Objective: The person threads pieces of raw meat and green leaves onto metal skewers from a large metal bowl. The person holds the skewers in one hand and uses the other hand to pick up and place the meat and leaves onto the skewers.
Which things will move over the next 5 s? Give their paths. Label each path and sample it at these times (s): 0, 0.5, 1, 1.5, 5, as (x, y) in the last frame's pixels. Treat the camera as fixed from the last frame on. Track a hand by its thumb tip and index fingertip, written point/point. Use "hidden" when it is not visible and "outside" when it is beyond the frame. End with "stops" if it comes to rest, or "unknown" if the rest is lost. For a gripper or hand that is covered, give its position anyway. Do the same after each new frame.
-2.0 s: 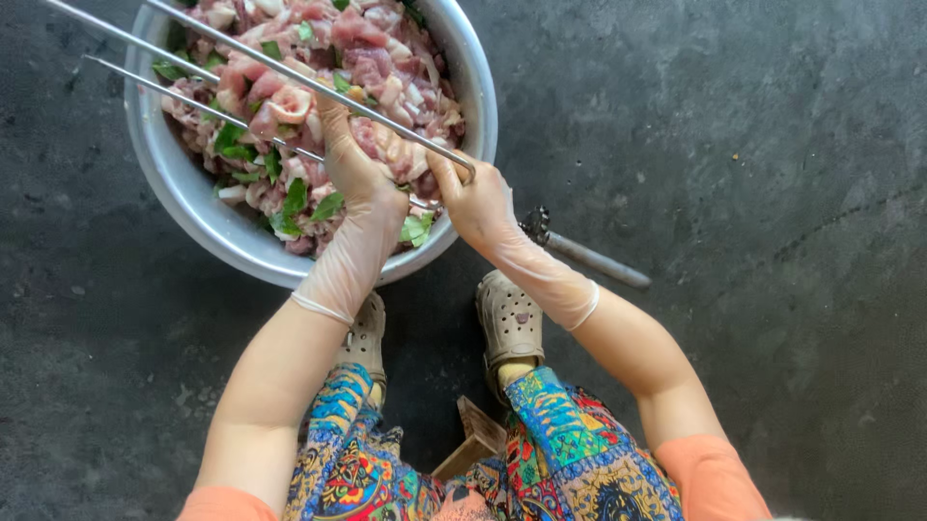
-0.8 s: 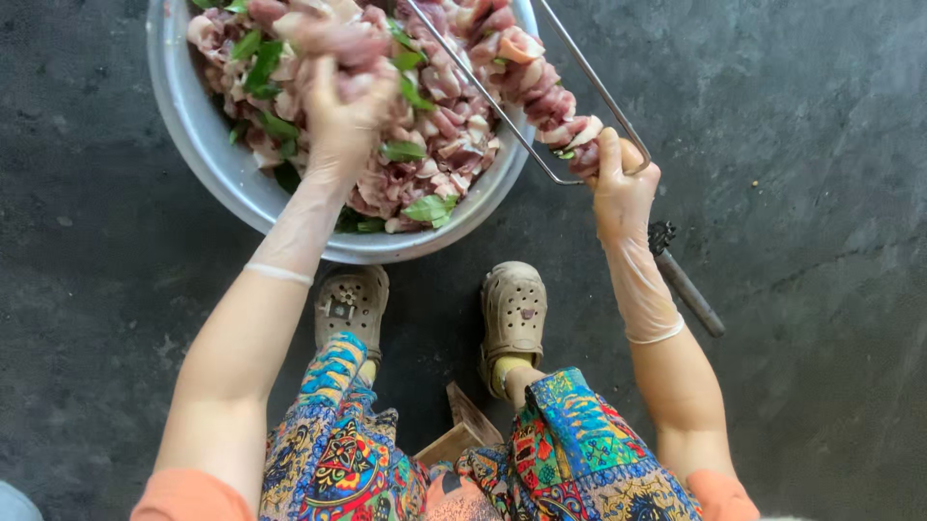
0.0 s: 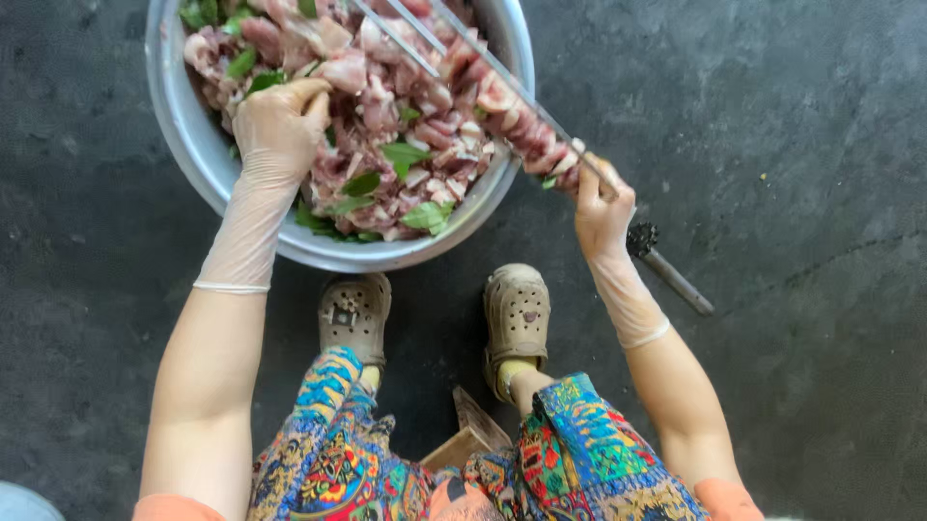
multi-pronged metal skewer with meat: (519, 124) (512, 131) (516, 136) (514, 153) (513, 157)
raw meat piece: hidden hidden (332, 79) (168, 15) hidden
left hand: (327, 97)/(334, 98) (347, 93)/(350, 75) (334, 83)/(326, 78) (165, 14)/outside unknown
right hand: (586, 159)/(577, 156) (585, 166)/(579, 168) (584, 166)/(578, 165) (609, 179)/(603, 180) (598, 187)/(592, 187)

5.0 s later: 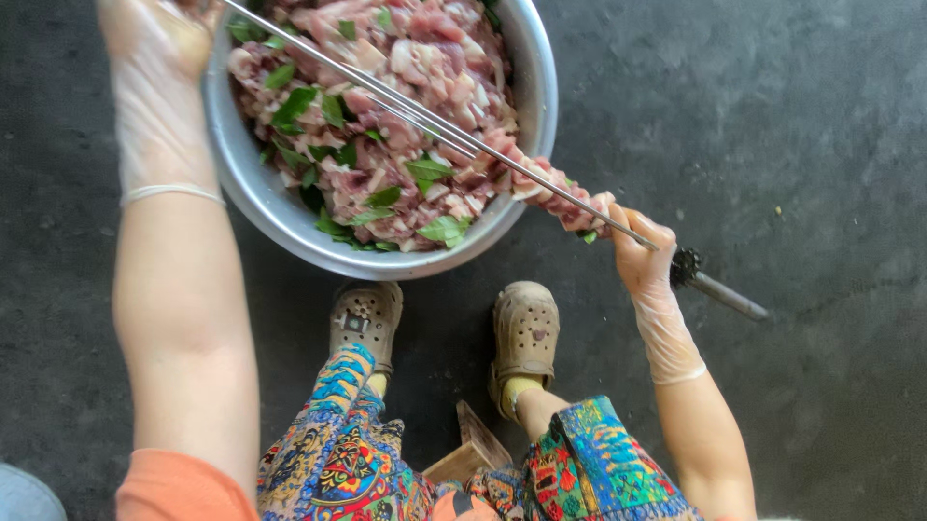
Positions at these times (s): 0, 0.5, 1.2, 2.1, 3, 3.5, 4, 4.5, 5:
raw meat piece: hidden hidden (439, 157) (302, 78) (186, 2) (206, 12) hidden hidden hidden

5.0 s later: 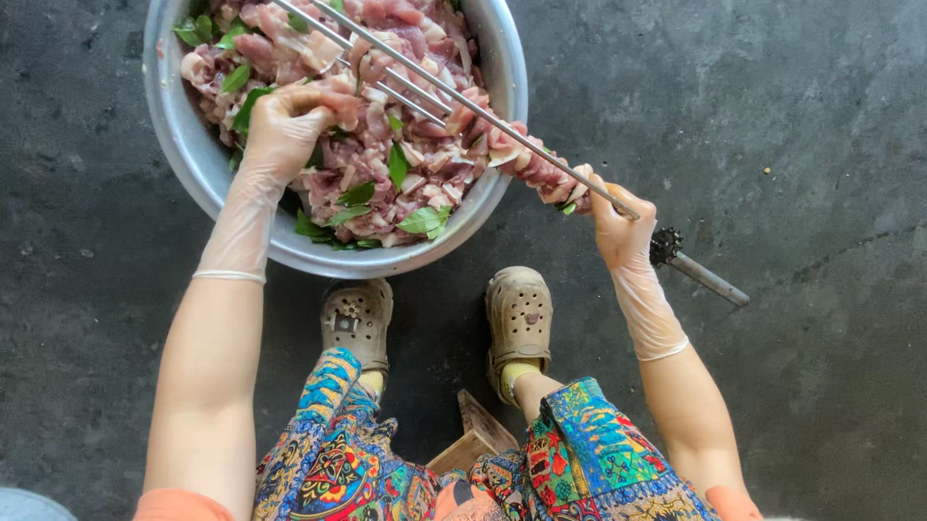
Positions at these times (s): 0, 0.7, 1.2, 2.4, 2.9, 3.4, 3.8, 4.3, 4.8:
multi-pronged metal skewer with meat: (507, 148) (518, 152) (520, 150) (499, 176) (509, 152) (509, 151) (515, 159) stops
raw meat piece: (338, 98) (232, 47) (189, 25) (217, 17) hidden hidden hidden hidden hidden
raw meat piece: hidden hidden hidden hidden (351, 94) (308, 88) (188, 40) (157, 10) (225, 17)
left hand: (335, 114)/(347, 108) (242, 52)/(243, 27) (178, 13)/outside (202, 8)/outside (370, 115)/(374, 110) (280, 72)/(289, 69) (179, 20)/(178, 9) (159, 26)/outside (227, 3)/outside

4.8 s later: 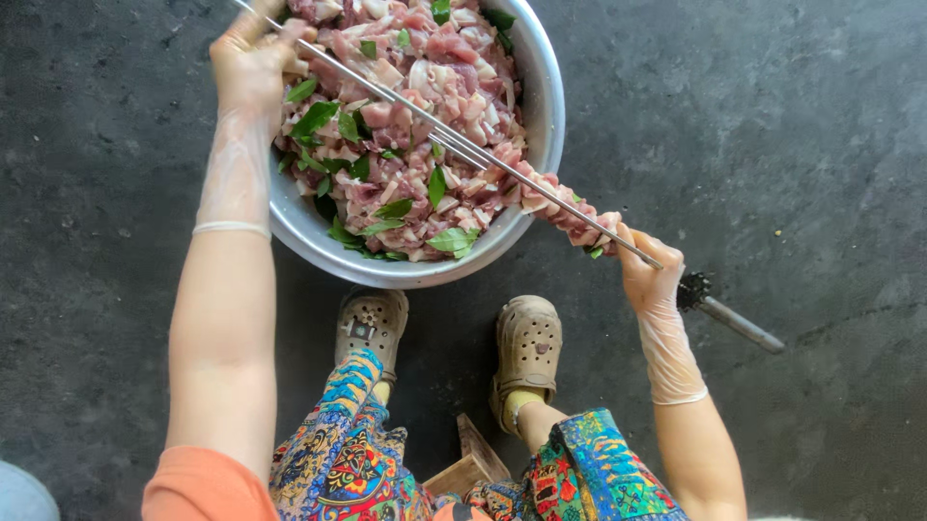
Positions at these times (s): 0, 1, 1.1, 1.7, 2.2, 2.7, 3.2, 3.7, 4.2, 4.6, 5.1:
raw meat piece: (293, 35) (289, 45) (286, 40) (237, 18) (325, 41) hidden hidden hidden hidden hidden hidden
pale fatty meat strip: hidden hidden hidden hidden hidden hidden hidden hidden hidden (366, 125) (349, 116)
left hand: (297, 23)/outside (244, 28)/(282, 31) (247, 24)/(271, 18) outside (305, 29)/(311, 22) (344, 127)/(337, 122) (357, 110)/(357, 99) (328, 94)/(335, 85) (347, 113)/(340, 102) (346, 122)/(344, 112) (327, 101)/(334, 99)
right hand: (621, 231)/(621, 228) (623, 232)/(624, 228) (624, 232)/(624, 228) (622, 231)/(621, 228) (619, 235)/(618, 231) (614, 235)/(607, 235) (612, 235)/(604, 239) (616, 234)/(610, 237) stops

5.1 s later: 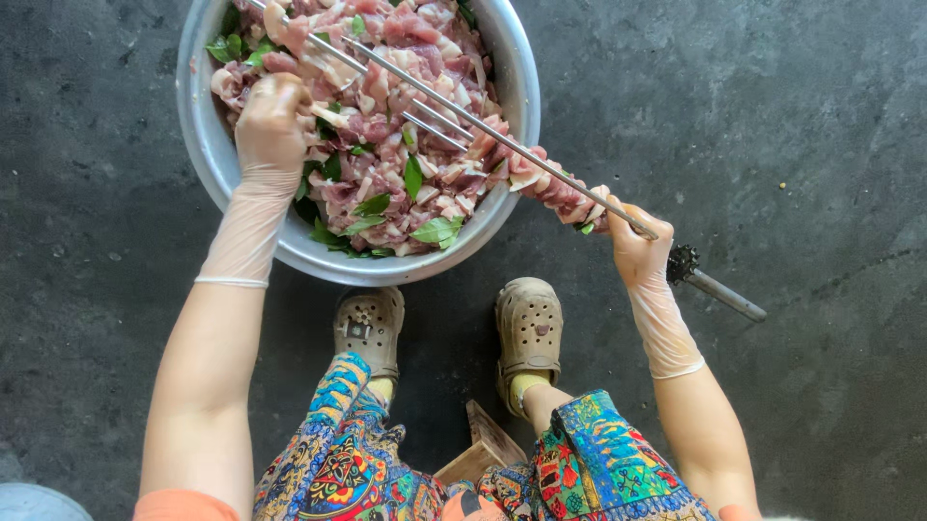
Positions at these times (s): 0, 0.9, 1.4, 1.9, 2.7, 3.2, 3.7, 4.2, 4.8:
pale fatty meat strip: (322, 113) (173, 7) (178, 10) (260, 47) hidden hidden hidden hidden hidden
raw meat strip with fat: hidden hidden hidden hidden (340, 105) (219, 49) (240, 32) (264, 13) (257, 30)
left hand: (298, 100)/(304, 97) outside outside (247, 34)/(259, 37) (333, 107)/(347, 100) (191, 25)/(196, 20) unknown
right hand: (612, 204)/(608, 207) (623, 206)/(621, 204) (618, 205)/(616, 204) (610, 210)/(608, 212) (611, 207)/(605, 211) (628, 206)/(626, 206) (625, 209)/(623, 207) (626, 208)/(619, 212) (631, 205)/(627, 205)

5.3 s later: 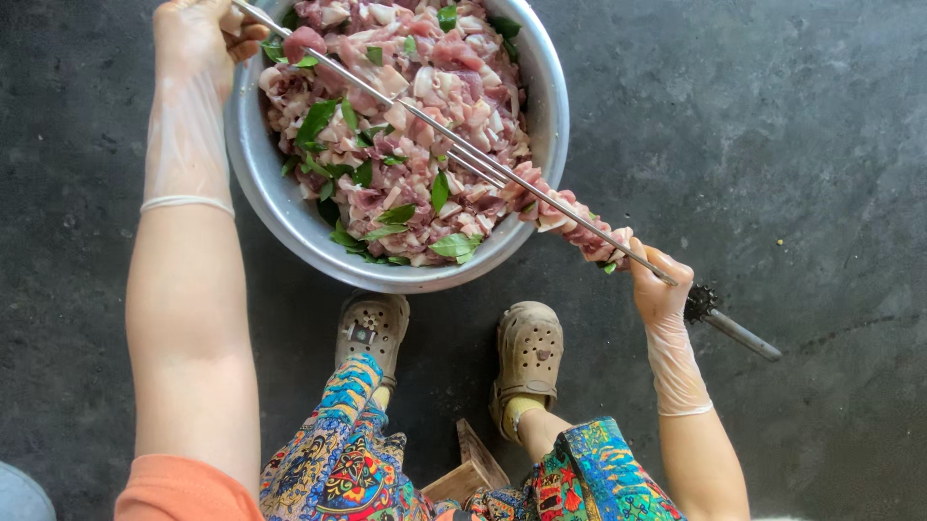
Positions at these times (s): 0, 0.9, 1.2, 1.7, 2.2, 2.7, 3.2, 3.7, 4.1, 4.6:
green leaf: hidden (309, 114) (290, 77) hidden hidden hidden hidden hidden hidden hidden
raw meat piece: hidden hidden hidden hidden hidden (327, 78) (341, 101) (253, 28) (227, 12) (248, 22)
left hand: outside/(241, 5) (310, 102)/(303, 87) (289, 93)/(288, 80) unknown

